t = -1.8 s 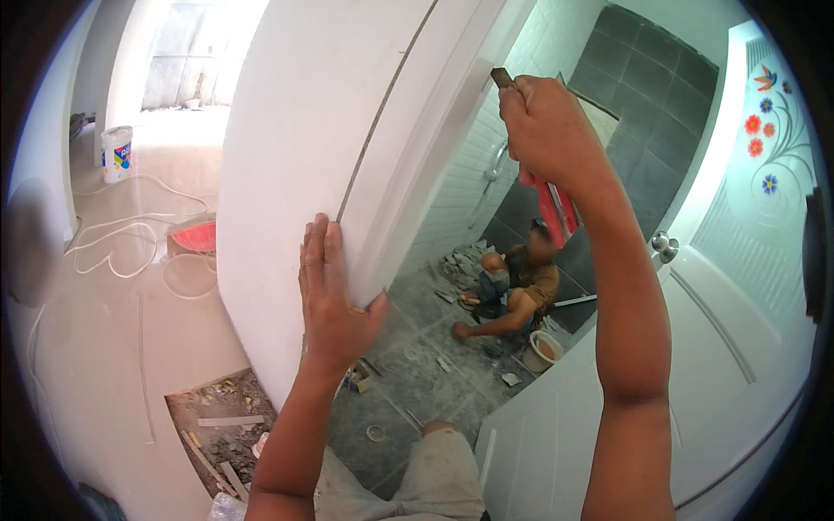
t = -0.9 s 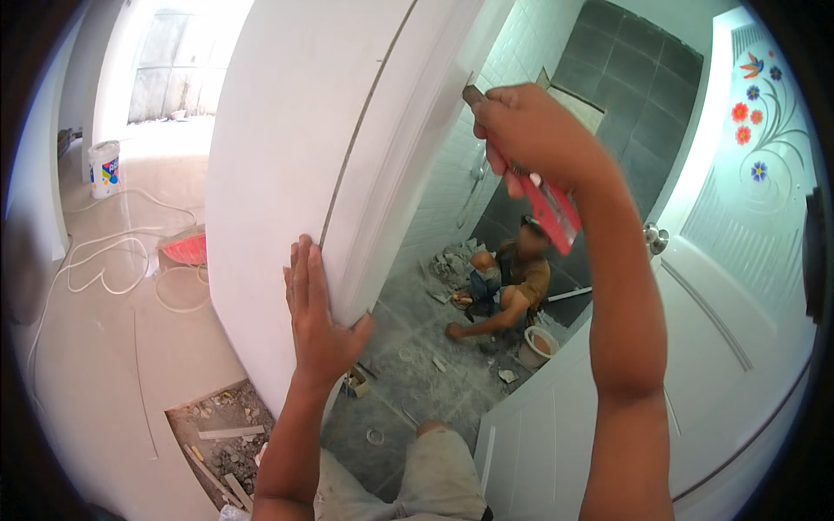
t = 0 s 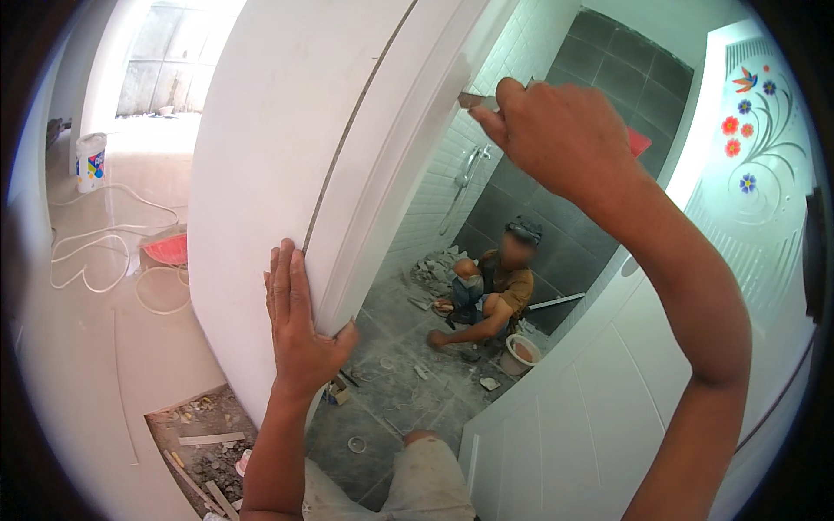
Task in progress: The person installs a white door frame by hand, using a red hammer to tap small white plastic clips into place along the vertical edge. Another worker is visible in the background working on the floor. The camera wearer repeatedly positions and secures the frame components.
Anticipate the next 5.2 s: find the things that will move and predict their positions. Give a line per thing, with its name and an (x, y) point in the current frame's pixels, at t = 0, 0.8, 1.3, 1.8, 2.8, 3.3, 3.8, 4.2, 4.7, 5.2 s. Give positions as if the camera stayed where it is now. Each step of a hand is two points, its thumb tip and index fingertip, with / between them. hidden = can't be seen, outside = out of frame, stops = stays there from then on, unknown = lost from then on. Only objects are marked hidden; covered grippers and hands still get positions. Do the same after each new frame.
red utility knife: (554, 122) (571, 87) (561, 96) (564, 91) (530, 100) (520, 96) (475, 84) (562, 249) (501, 169) (526, 172)
right hand: (483, 105)/(526, 118) (486, 82)/(532, 95) (475, 96)/(527, 110) (501, 87)/(537, 92) (509, 93)/(512, 86) (505, 95)/(519, 100) (524, 112)/(527, 108) (557, 186)/(552, 212) (474, 106)/(474, 124) (500, 125)/(487, 144)

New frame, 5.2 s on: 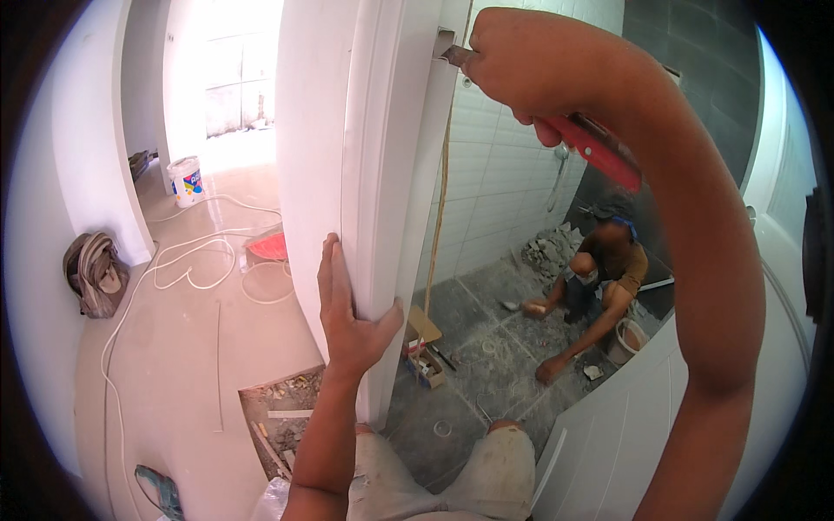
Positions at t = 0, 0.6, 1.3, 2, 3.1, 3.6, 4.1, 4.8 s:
red utility knife: (563, 128) (526, 97) (465, 24) (466, 438) (452, 453) (466, 424) (479, 158) (449, 160)
left hand: (388, 301)/(336, 240) (386, 298)/(334, 239) (388, 298)/(337, 238) (403, 100)/(422, 49) (407, 68)/(409, 44) unknown
right hand: (512, 79)/(512, 104) (499, 75)/(512, 82) (522, 33)/(534, 41) (449, 415)/(447, 426) (451, 438)/(449, 438) (458, 382)/(446, 395) (431, 106)/(406, 109) (404, 101)/(381, 107)

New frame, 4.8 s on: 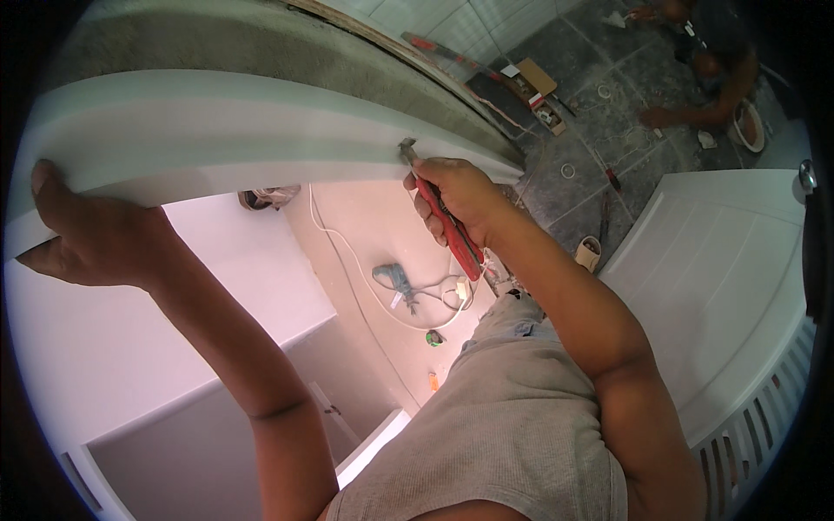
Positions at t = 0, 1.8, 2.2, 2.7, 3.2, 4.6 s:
red utility knife: (446, 221) (456, 221) (450, 218) (454, 213) (455, 225) (431, 233)
left hand: (62, 165)/(53, 211) (57, 174)/(31, 210) (63, 168)/(41, 197) (57, 163)/(31, 194) (57, 160)/(47, 178) (64, 148)/(27, 190)

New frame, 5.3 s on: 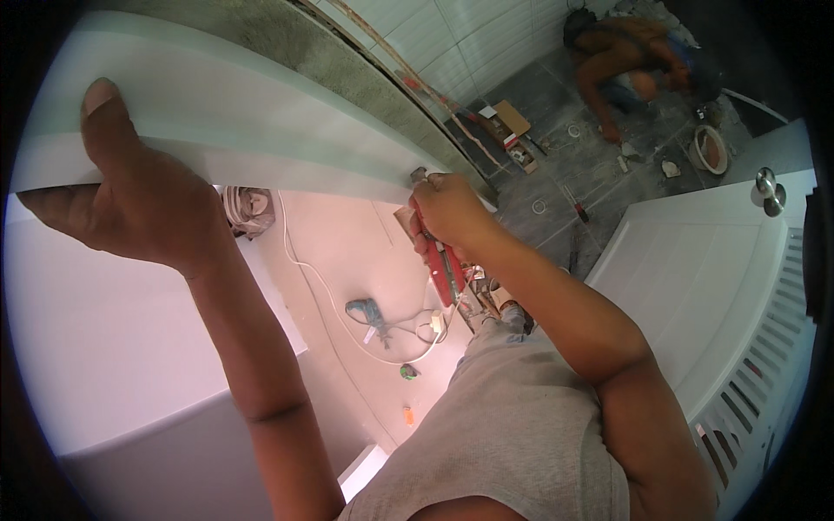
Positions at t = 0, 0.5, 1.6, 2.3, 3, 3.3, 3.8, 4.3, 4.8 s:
red utility knife: (437, 253) (470, 248) (457, 240) (470, 228) (472, 229) (480, 210) (518, 233) (477, 218) (477, 215)
left hand: (112, 96)/(63, 129) (113, 76)/(52, 113) (106, 100)/(56, 128) (112, 99)/(54, 136) (113, 108)/(61, 155) (107, 106)/(73, 152) (115, 93)/(67, 126) unknown
right hand: (415, 184)/(413, 203) (447, 190)/(444, 210) (417, 207)/(407, 224) (428, 197)/(413, 211) (426, 202)/(420, 212) (434, 185)/(422, 202) (489, 195)/(469, 214) (442, 187)/(435, 195) (444, 186)/(438, 196)

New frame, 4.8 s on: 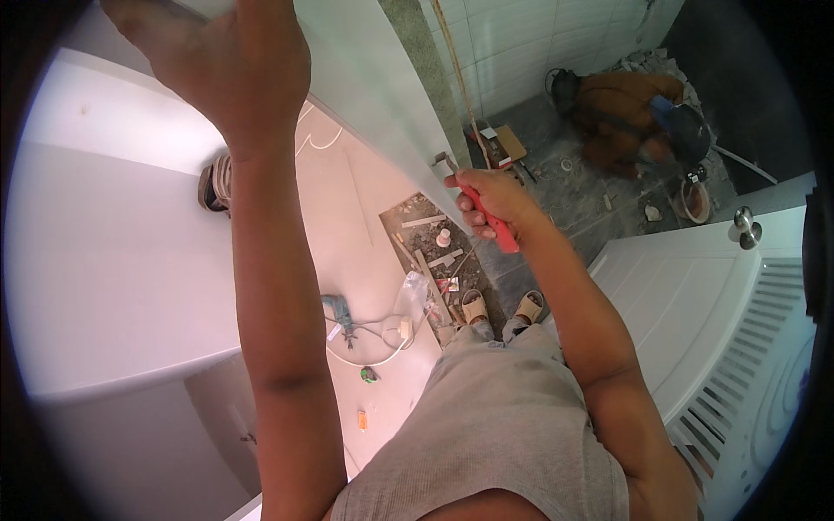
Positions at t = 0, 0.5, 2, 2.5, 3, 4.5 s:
red utility knife: (482, 208) (488, 209) (477, 229) (484, 223) (479, 219) (492, 205)
right hand: (457, 176)/(448, 186) (461, 174)/(452, 184) (443, 191)/(439, 199) (448, 189)/(445, 197) (446, 193)/(455, 198) (458, 172)/(453, 187)

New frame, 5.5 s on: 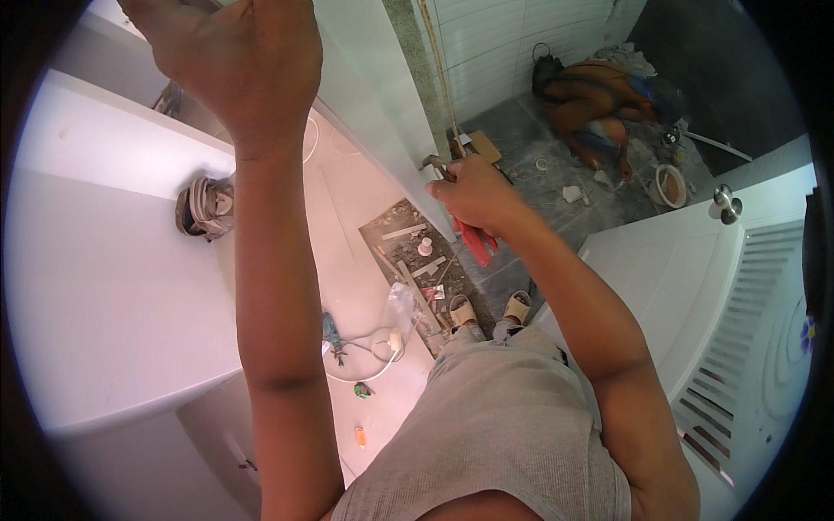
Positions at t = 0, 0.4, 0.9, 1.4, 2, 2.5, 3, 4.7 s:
red utility knife: (465, 224) (466, 225) (485, 215) (450, 204) (463, 193) (556, 346) (550, 328) (468, 152)
right hand: (432, 190)/(444, 199) (434, 195)/(441, 201) (446, 189)/(459, 178) (438, 192)/(440, 175) (446, 187)/(453, 173) (546, 334)/(550, 337) (544, 300)/(545, 308) (468, 156)/(467, 156)

